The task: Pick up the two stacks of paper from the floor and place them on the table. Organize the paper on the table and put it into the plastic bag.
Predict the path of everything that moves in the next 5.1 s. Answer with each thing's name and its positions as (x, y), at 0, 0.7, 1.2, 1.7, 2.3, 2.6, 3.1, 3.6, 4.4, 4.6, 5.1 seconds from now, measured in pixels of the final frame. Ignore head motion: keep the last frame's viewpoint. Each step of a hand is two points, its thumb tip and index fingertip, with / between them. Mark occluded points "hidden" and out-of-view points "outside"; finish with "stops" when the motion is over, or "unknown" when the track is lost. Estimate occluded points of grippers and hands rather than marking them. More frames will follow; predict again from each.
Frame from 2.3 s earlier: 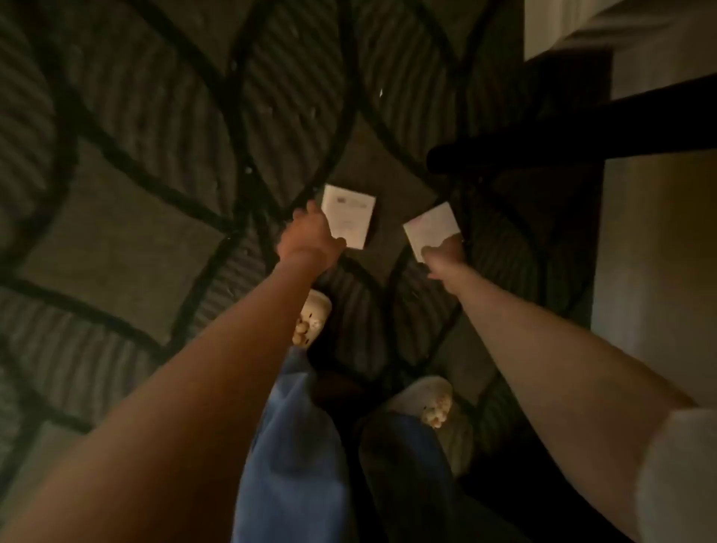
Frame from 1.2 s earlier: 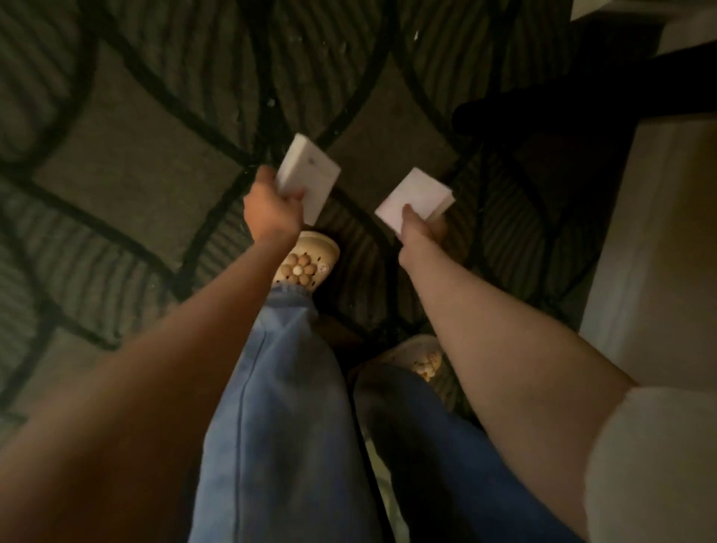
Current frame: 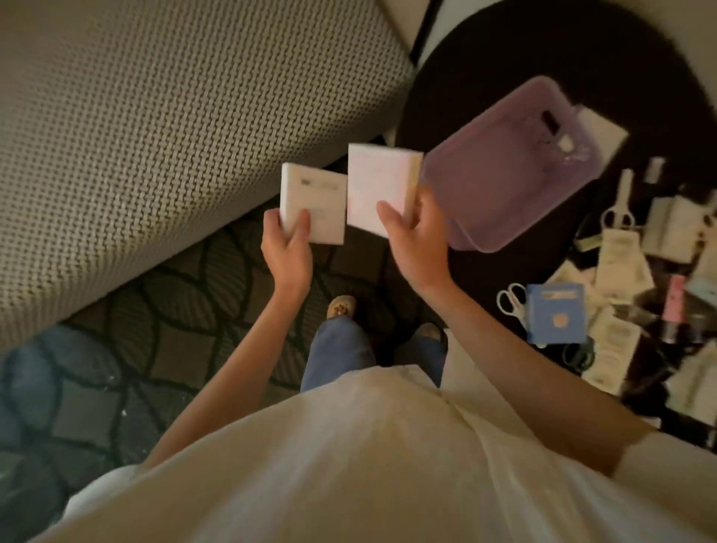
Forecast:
white paper pad with printed label: (315, 205) (613, 256) (624, 311) (644, 370) (641, 391) (636, 396) stops
pink-edged paper pad: (383, 189) outside (712, 373) outside outside outside outside outside outside outside outside
left hand: (301, 213)/(295, 216) (587, 252)/(581, 253) (605, 302)/(599, 303) (636, 355)/(627, 344) (633, 385)/(621, 364) (644, 377)/(643, 352) outside outside (672, 294)/(696, 313) (646, 270)/(681, 262) outside
right hand: (382, 201)/(394, 188) outside (694, 359)/(686, 352) (708, 425)/(704, 412) outside outside outside outside outside outside outside

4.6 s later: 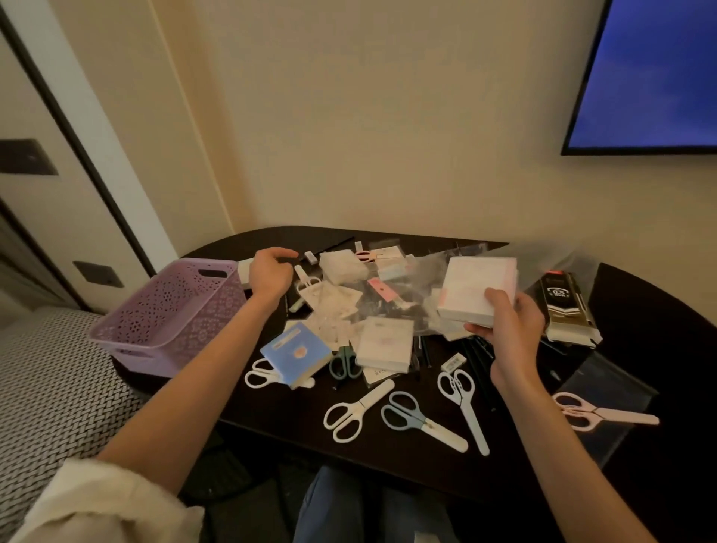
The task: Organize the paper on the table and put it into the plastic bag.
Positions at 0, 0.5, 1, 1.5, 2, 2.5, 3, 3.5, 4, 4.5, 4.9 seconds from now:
white paper pad with printed label: (385, 343) (385, 343) (385, 343) (385, 343) (385, 343) (385, 343) (385, 343) (385, 343) (385, 343) (383, 343) (424, 281)
pink-edged paper pad: (477, 289) (522, 283) (531, 248) (482, 270) (409, 301) (349, 340) (328, 354) (310, 368) stops
clear plastic bag: (409, 286) (410, 285) (401, 279) (378, 295) (360, 310) (321, 321) (320, 329) (320, 330) (316, 331) stops
left hand: (279, 271)/(296, 255) (459, 272)/(424, 268) (419, 271)/(402, 285) (410, 290)/(399, 306) (401, 277)/(386, 293) (361, 297)/(353, 313) (355, 300)/(347, 317) (345, 290)/(338, 308) (327, 286)/(321, 306) (313, 282)/(307, 301) (322, 283)/(315, 305)
right hand: (491, 289)/(499, 280) (526, 287)/(542, 282) (496, 270)/(514, 254) (472, 275)/(493, 263) (411, 305)/(408, 297) (354, 345)/(348, 336) (347, 351)/(339, 348) (427, 341)/(425, 319) (413, 340)/(397, 318) (396, 370)/(394, 314) (420, 307)/(449, 258)

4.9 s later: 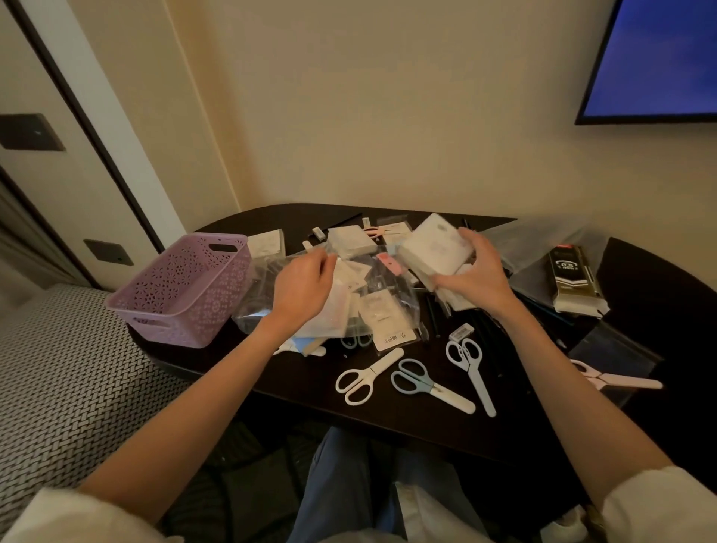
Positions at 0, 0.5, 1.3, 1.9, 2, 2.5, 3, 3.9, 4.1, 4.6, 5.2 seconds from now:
white paper pad with printed label: (435, 250) (387, 263) (408, 296) (347, 290) (340, 289) (338, 299) (338, 299) (338, 299) (338, 299) hidden hidden
clear plastic bag: (323, 297) (308, 301) (306, 300) (308, 299) (308, 299) (314, 301) (320, 301) (322, 302) (321, 302) (311, 298) (312, 299)
white paper pad with pale blue border: (459, 293) (459, 293) (459, 293) (459, 293) (459, 293) (459, 293) (454, 280) (432, 254) (390, 289) (354, 284) (334, 296)
left hand: (333, 253)/(326, 274) (369, 239)/(376, 253) (353, 303)/(332, 307) (340, 301)/(329, 316) (339, 301)/(329, 317) (338, 294)/(330, 310) (343, 294)/(334, 310) (341, 296)/(334, 312) (340, 295)/(332, 312) (334, 301)/(326, 319) (341, 309)/(331, 324)
right hand: (429, 277)/(458, 229) (390, 299)/(406, 236) (421, 275)/(421, 277) (357, 294)/(355, 289) (347, 295)/(346, 294) (370, 283)/(367, 294) (439, 288)/(470, 272) (441, 230)/(434, 232) (400, 273)/(397, 272) (366, 282)/(372, 267) (354, 296)/(351, 291)

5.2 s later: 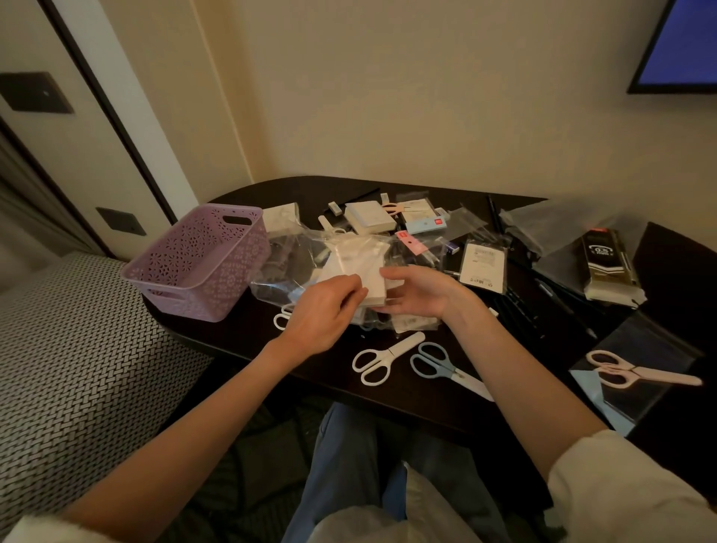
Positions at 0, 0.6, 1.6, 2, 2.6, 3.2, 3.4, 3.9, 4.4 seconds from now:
clear plastic bag: (334, 278) (328, 272) (311, 271) (316, 258) (325, 236) (303, 207) (295, 203) (289, 186) (311, 191)
white paper pad with pale blue border: (358, 275) (347, 263) (297, 264) (280, 257) (271, 256) (259, 250) (262, 254) (279, 235) (307, 239)
left hand: (362, 289)/(352, 304) (360, 283)/(351, 300) (247, 283)/(242, 281) (241, 269)/(262, 273) (267, 256)/(289, 263) (266, 251)/(288, 254) (263, 250)/(292, 254) (252, 199)/(280, 221) (286, 205)/(284, 211)
right hand: (375, 276)/(371, 271) (358, 273)/(353, 264) (321, 265)/(320, 259) (301, 257)/(300, 250) (297, 233)/(288, 237) (363, 179)/(370, 181) (335, 142)/(334, 146) (299, 103)/(296, 110) (318, 124)/(316, 115)

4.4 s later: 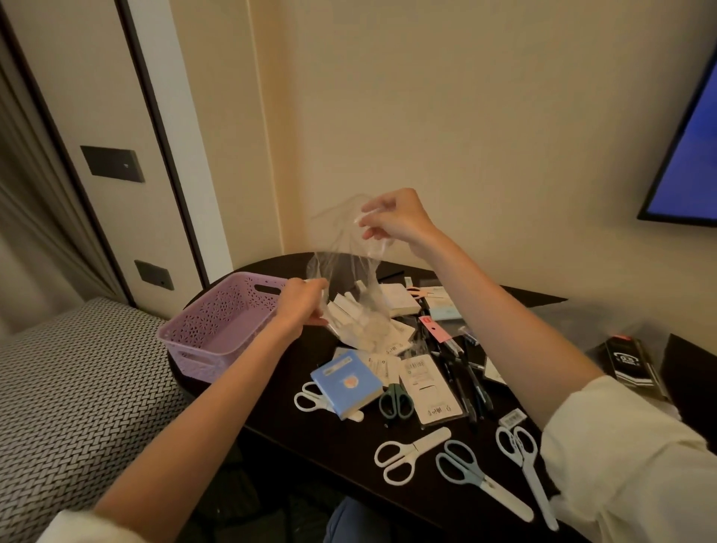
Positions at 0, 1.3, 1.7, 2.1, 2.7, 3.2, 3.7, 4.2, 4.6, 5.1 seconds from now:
clear plastic bag: (352, 277) (365, 291) (354, 284) (341, 308) (370, 348) (385, 369) (392, 371) (390, 375) (389, 374) (399, 380)
white paper pad with pale blue border: (345, 321) (338, 324) (335, 319) (322, 343) (335, 368) (340, 360) stops
blue-covered paper pad: (347, 384) (327, 388) (396, 341) (420, 318) (493, 346) (520, 326) (504, 345) (434, 371) (395, 389) (400, 399)
left hand: (325, 285)/(323, 290) (347, 256)/(353, 259) (329, 241)/(338, 243) (318, 245)/(323, 246) (409, 284)/(401, 292) (459, 335)/(437, 310) (458, 355)/(447, 355) (440, 357)/(436, 369) (432, 353)/(426, 363) (439, 360)/(431, 372)
right hand: (367, 223)/(366, 215) (325, 414)/(330, 361) (388, 355)/(374, 324) (420, 323)/(392, 292) (506, 340)/(475, 326) (519, 319)/(510, 307) (508, 335)/(509, 329) (447, 366)/(436, 350) (417, 384)/(400, 379) (469, 345)/(463, 359)

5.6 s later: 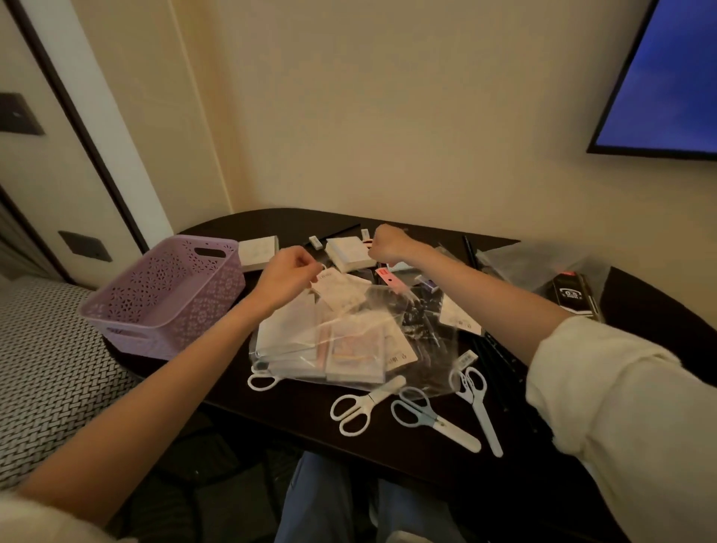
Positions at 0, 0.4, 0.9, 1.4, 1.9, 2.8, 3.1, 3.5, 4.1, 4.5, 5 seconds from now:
white paper pad with lavender stripe: (350, 253) (349, 251) (347, 242) (361, 214) (434, 280) (392, 335) (375, 341) (355, 348) stops
left hand: (321, 263)/(320, 267) (322, 270)/(322, 267) (314, 263)/(312, 252) (344, 195)/(337, 210) (417, 260)/(406, 253) (403, 323)/(393, 321) (409, 334)/(397, 332) (383, 321)/(380, 322) (285, 257)/(268, 240) (274, 247)/(260, 237) (275, 251)/(246, 238)
right hand: (375, 252)/(374, 256) (345, 249)/(364, 242) (336, 252)/(366, 226) (359, 242)/(377, 188) (443, 263)/(437, 264) (409, 334)/(399, 325) (396, 344)/(387, 330) (385, 349)/(382, 335) (356, 250)/(365, 233) (332, 254)/(343, 236) (335, 257)/(344, 239)

